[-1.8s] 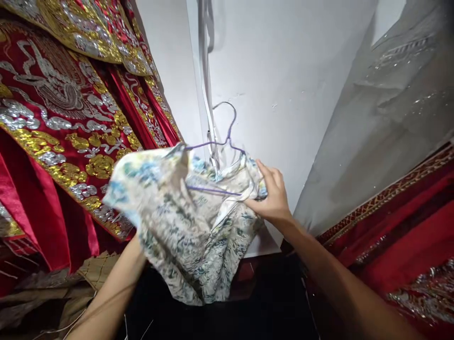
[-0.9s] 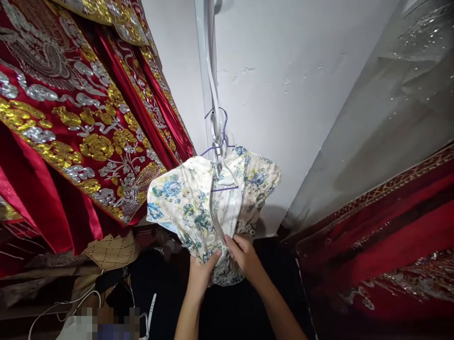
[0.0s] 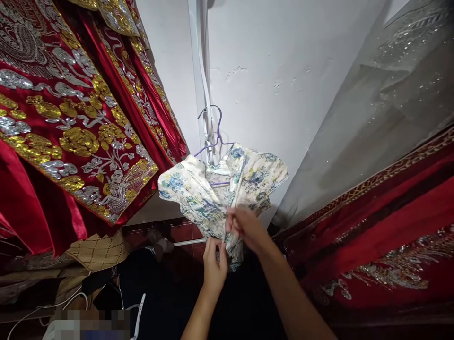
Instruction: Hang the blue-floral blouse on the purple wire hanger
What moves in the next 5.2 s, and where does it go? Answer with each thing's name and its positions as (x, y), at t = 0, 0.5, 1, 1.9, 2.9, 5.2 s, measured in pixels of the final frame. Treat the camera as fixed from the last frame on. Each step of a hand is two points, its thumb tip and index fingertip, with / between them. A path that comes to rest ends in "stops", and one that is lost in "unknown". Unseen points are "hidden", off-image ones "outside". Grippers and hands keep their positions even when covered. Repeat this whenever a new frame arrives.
blue-floral blouse: (221, 198) (218, 194) (212, 199) (232, 248) (209, 223) (245, 194)
purple wire hanger: (220, 164) (220, 164) (220, 164) (220, 164) (220, 164) (242, 145)
left hand: (224, 246)/(226, 251) (219, 204)/(218, 192) (196, 163)/(197, 162) (230, 237)/(232, 235) (169, 208)/(174, 208) (192, 161)/(188, 138)
right hand: (224, 208)/(229, 223) (224, 178)/(225, 193) (222, 185)/(223, 196) (233, 219)/(216, 232) (245, 186)/(245, 190) (311, 179)/(278, 174)

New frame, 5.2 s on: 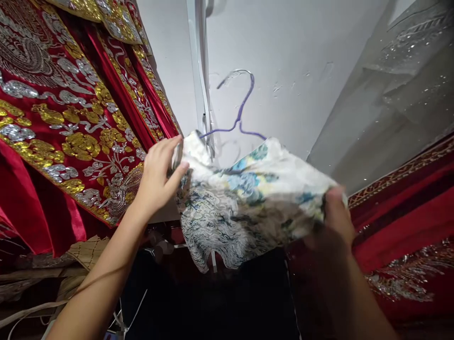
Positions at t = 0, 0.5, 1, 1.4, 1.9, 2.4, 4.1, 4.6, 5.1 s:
blue-floral blouse: (241, 198) (201, 283) (189, 206) (206, 210) (192, 209) (207, 201) (223, 213) (218, 250) (201, 229)
purple wire hanger: (238, 149) (182, 234) (192, 145) (204, 166) stops
left hand: (189, 165)/(186, 142) (205, 212)/(214, 217) (140, 193)/(163, 189) (182, 229)/(179, 225) (182, 232)/(178, 228) (210, 245)/(212, 246) (199, 213)/(200, 216) (206, 215)/(215, 205) (176, 249)/(173, 244)
right hand: (307, 184)/(276, 178) (207, 222)/(207, 185) (222, 152)/(220, 126) (240, 206)/(238, 182) (209, 231)/(207, 243) (208, 229)/(205, 237) (230, 241)/(234, 256) (212, 233)/(205, 230) (220, 180)/(215, 179)

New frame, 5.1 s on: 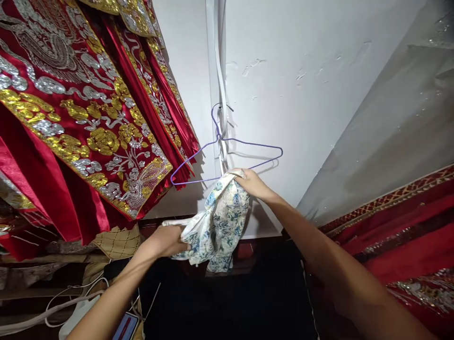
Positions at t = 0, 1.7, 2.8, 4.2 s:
blue-floral blouse: (216, 225) (230, 203) (208, 205) (231, 197)
purple wire hanger: (223, 158) (220, 154) (246, 158) (232, 161)
left hand: (191, 243)/(188, 239) (184, 160)/(186, 151) (186, 184)/(200, 175) (236, 238)/(236, 245)
right hand: (236, 176)/(230, 175) (304, 151)/(268, 155) (262, 181)/(279, 147) (236, 221)/(241, 233)

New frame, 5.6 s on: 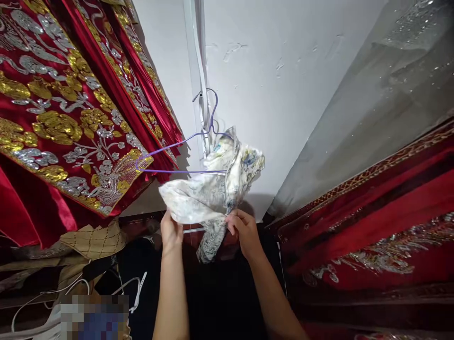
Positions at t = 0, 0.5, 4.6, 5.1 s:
blue-floral blouse: (216, 191) (220, 237) (201, 265) (134, 264)
purple wire hanger: (207, 151) (207, 151) (159, 217) (153, 203)
right hand: (228, 218)/(228, 227) (234, 208)/(209, 217) unknown

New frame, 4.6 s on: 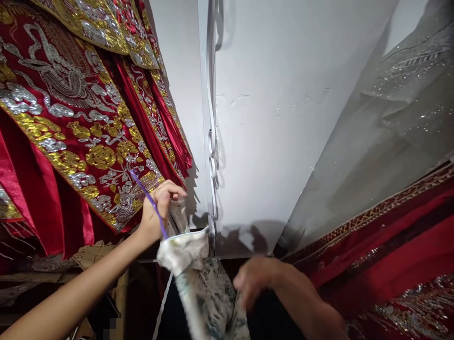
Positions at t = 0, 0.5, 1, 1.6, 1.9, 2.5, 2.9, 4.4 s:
blue-floral blouse: (202, 288) (141, 280) (205, 220) (196, 222) (195, 220) (194, 220) (207, 211) (199, 210)
purple wire hanger: (166, 236) (151, 223) (211, 176) (203, 177) stops
left hand: (170, 189)/(186, 197) (177, 179)/(192, 178) (178, 243)/(189, 235) (187, 261)/(187, 250) (187, 256)/(185, 246) (188, 255)/(183, 243) (202, 257)/(199, 247) (150, 176)/(154, 176)

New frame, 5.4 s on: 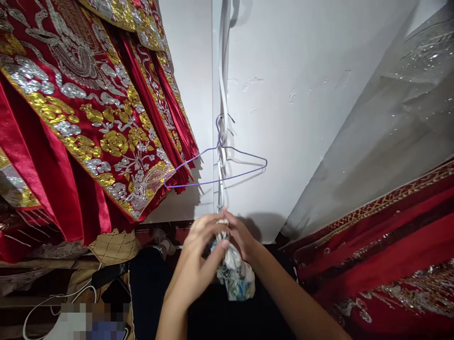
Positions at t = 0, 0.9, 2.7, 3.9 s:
blue-floral blouse: (233, 264) (213, 236) (237, 211) (208, 213)
purple wire hanger: (220, 162) (220, 162) (220, 162) (239, 167)
right hand: (221, 206)/(204, 223) (248, 182)/(247, 186) (292, 174)/(262, 171) (263, 192)/(273, 162)

